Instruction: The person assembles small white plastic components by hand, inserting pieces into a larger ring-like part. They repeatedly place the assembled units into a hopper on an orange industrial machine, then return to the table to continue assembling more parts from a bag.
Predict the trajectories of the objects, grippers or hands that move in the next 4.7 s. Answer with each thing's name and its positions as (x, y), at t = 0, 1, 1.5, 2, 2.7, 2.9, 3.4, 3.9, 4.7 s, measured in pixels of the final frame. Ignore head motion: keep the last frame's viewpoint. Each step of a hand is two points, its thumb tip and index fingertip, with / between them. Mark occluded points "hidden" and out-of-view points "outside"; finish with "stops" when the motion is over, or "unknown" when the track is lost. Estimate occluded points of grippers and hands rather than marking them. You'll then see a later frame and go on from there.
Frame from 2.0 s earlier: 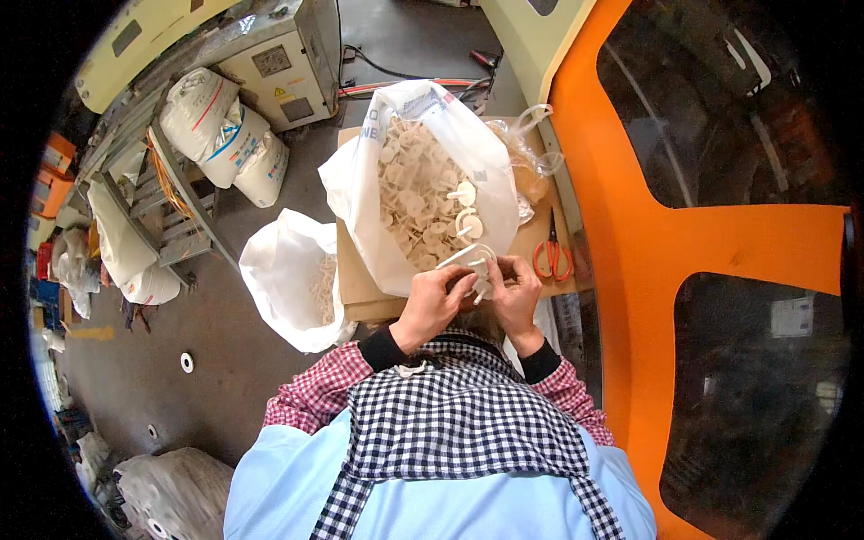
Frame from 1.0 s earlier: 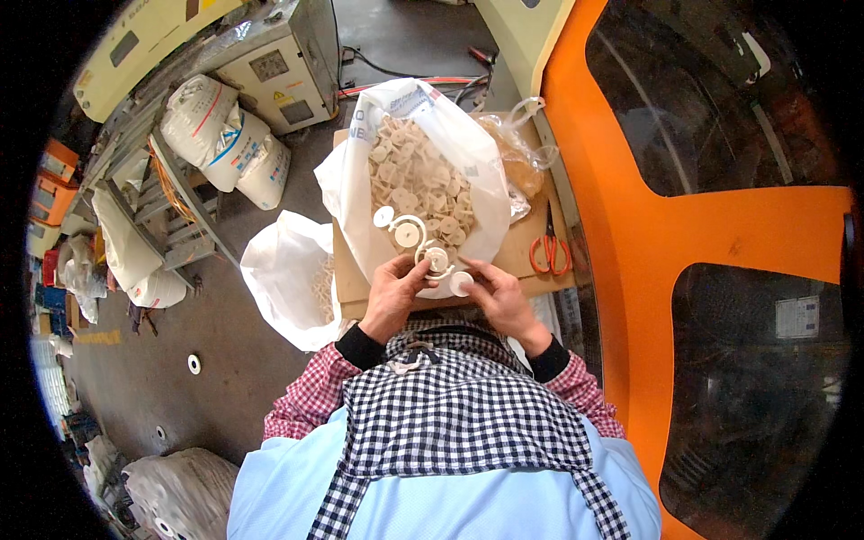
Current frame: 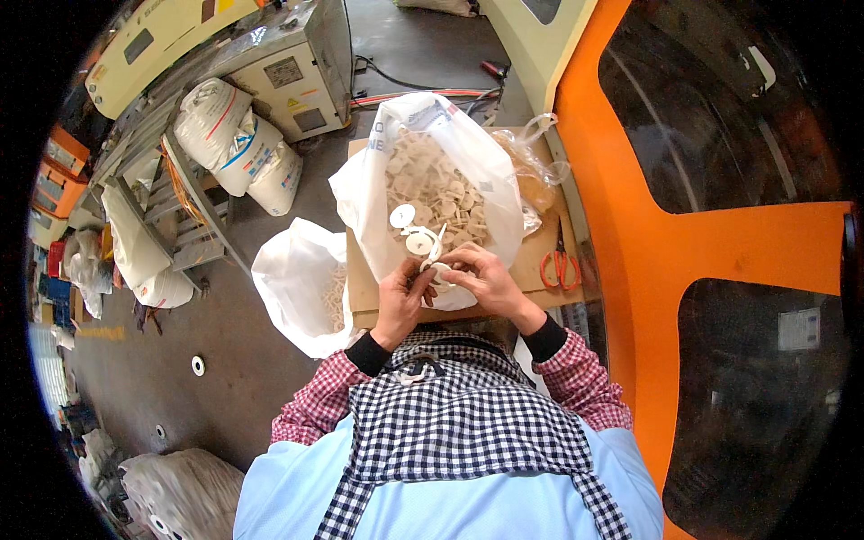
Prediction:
white plastic sprue with round discs: (429, 248) (402, 242) (420, 233) (442, 247) (451, 257) (447, 256) (442, 259) (435, 266) (393, 250)
left hand: (430, 272)/(433, 267) (403, 250)/(408, 254) (415, 262)/(417, 254) (426, 274)/(428, 265) (423, 274)/(427, 267) (420, 273)/(426, 266) (414, 272)/(418, 260) (416, 266)/(437, 276) (384, 255)/(392, 254)
right hand: (447, 274)/(443, 262) (434, 247)/(428, 261) (448, 205)/(451, 195) (453, 230)/(438, 217) (469, 244)/(458, 227) (472, 246)/(462, 232) (469, 247)/(471, 237) (447, 289)/(436, 266) (433, 259)/(436, 256)

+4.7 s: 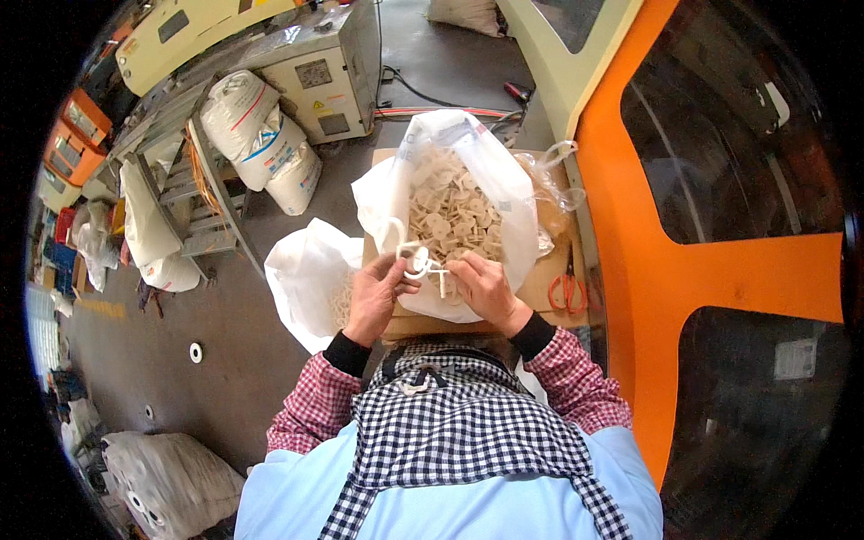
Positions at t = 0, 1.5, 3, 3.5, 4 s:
left hand: (404, 263)/(411, 262) (416, 279)/(422, 279) (381, 287)/(393, 250) (599, 390)/(645, 360) (668, 403)/(680, 407)
right hand: (451, 272)/(455, 269) (447, 283)/(436, 284) (495, 283)/(488, 285) (631, 424)/(630, 411) outside

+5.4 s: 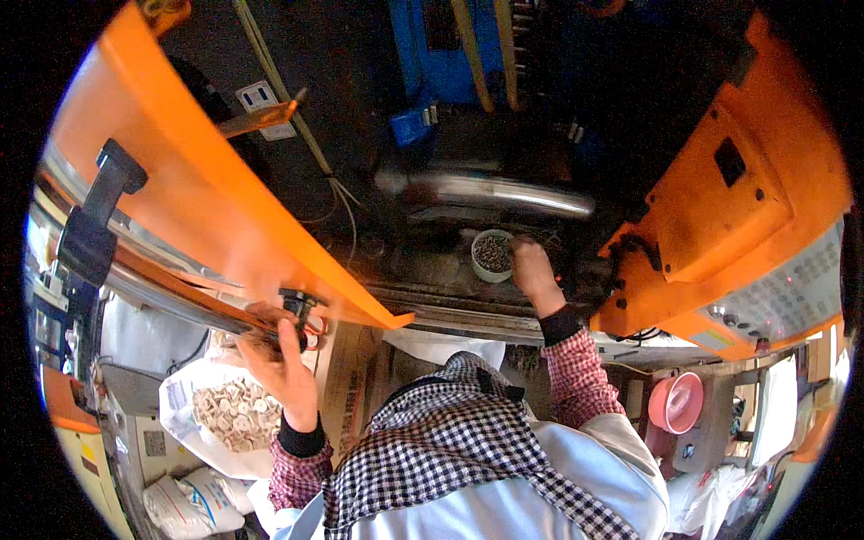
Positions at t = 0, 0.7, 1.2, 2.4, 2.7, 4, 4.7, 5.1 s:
white plastic sprue with round discs: hidden (438, 38) (438, 38) (236, 419) hidden hidden hidden hidden
orange sliding machine door with windows: (189, 202) (114, 169) stops
left hand: (280, 323)/(264, 305) (422, 275)/(434, 277) (418, 268)/(431, 264) (345, 410)/(353, 409) (309, 413)/(318, 414) (386, 283)/(400, 279) (371, 253)/(382, 264) (378, 234)/(393, 234)
right hand: (516, 258)/(512, 251) (497, 253)/(495, 245) (434, 229)/(430, 219) (261, 410)/(254, 400) (304, 417)/(299, 409) (418, 55)/(423, 57) (401, 109)/(401, 107) (395, 182)/(395, 180)

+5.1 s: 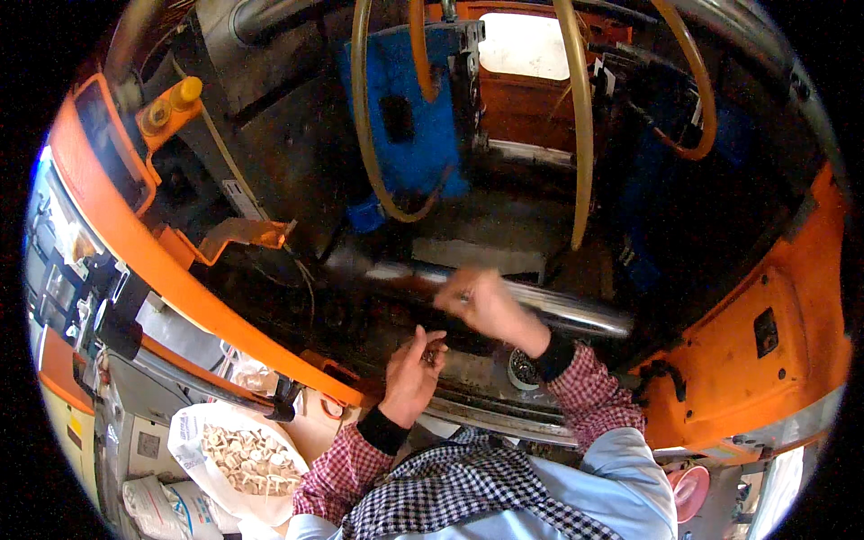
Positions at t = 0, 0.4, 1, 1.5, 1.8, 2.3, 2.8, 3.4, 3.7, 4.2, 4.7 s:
left hand: (423, 334)/(438, 335) (431, 374)/(442, 365) (419, 369)/(428, 373) (419, 340)/(438, 347) (425, 352)/(438, 345) (424, 381)/(432, 370) (425, 380)/(435, 367) (415, 356)/(443, 367) (430, 361)/(458, 371) (417, 358)/(445, 357) (414, 373)/(437, 374)
right hand: (449, 288)/(448, 285) (490, 124)/(494, 125) (478, 132)/(479, 119) (434, 345)/(434, 333) (460, 256)/(455, 252) (487, 93)/(492, 92) (482, 99)/(483, 94) (431, 348)/(434, 335) (448, 381)/(444, 369) (481, 240)/(480, 234) (485, 74)/(491, 75)

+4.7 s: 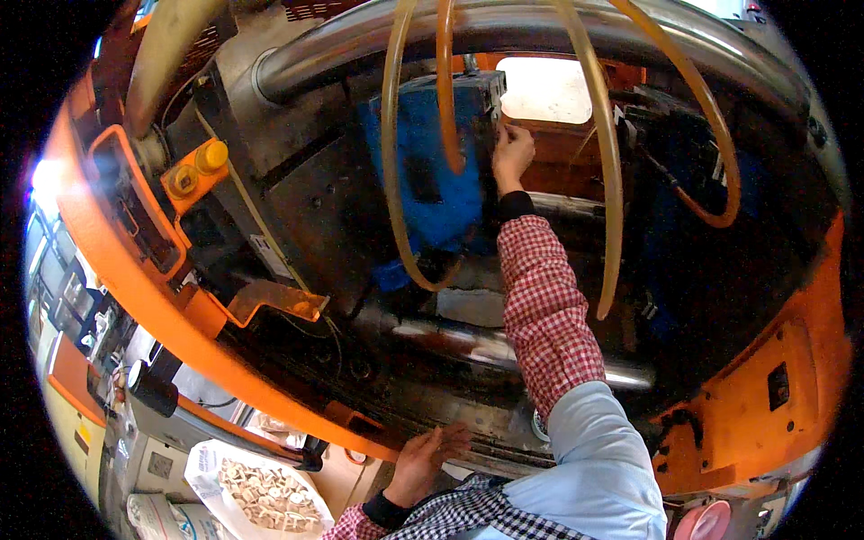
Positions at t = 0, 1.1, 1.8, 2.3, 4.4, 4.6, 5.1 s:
white plastic sprue with round discs: hidden hidden hidden hidden (302, 510) (296, 508) (273, 526)
orange sliding machine door with windows: (182, 344) (182, 344) (182, 344) (190, 336) (290, 374) stops
left hand: (437, 429)/(459, 428) (447, 435)/(465, 435) (446, 452)/(457, 447) (308, 467)/(272, 455) (466, 539)/(469, 526) outside (286, 528)/(298, 528)
right hand: (500, 130)/(507, 130) (505, 169)/(496, 157) (506, 193)/(496, 178) (509, 205)/(506, 191) (412, 513)/(407, 506) (320, 516)/(317, 506) (302, 525)/(292, 520)

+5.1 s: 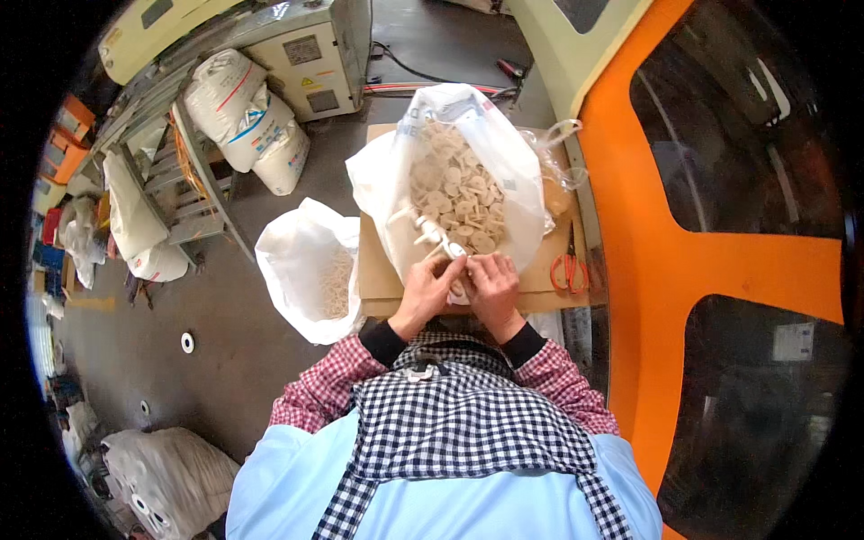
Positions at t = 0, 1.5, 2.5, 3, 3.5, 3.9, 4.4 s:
white plastic sprue with round discs: (439, 240) (429, 238) (438, 241) (463, 253) (462, 253) (462, 252) (475, 259)
left hand: (458, 261)/(462, 271) (441, 263)/(443, 266) (429, 269)/(432, 261) (440, 275)/(444, 268) (427, 275)/(435, 263) (425, 277)/(431, 266) (449, 276)/(447, 254)
right hand: (464, 270)/(468, 258) (460, 253)/(452, 246) (480, 212)/(482, 203) (473, 238)/(466, 215) (475, 246)/(461, 237) (478, 250)/(478, 235) (473, 273)/(478, 236)

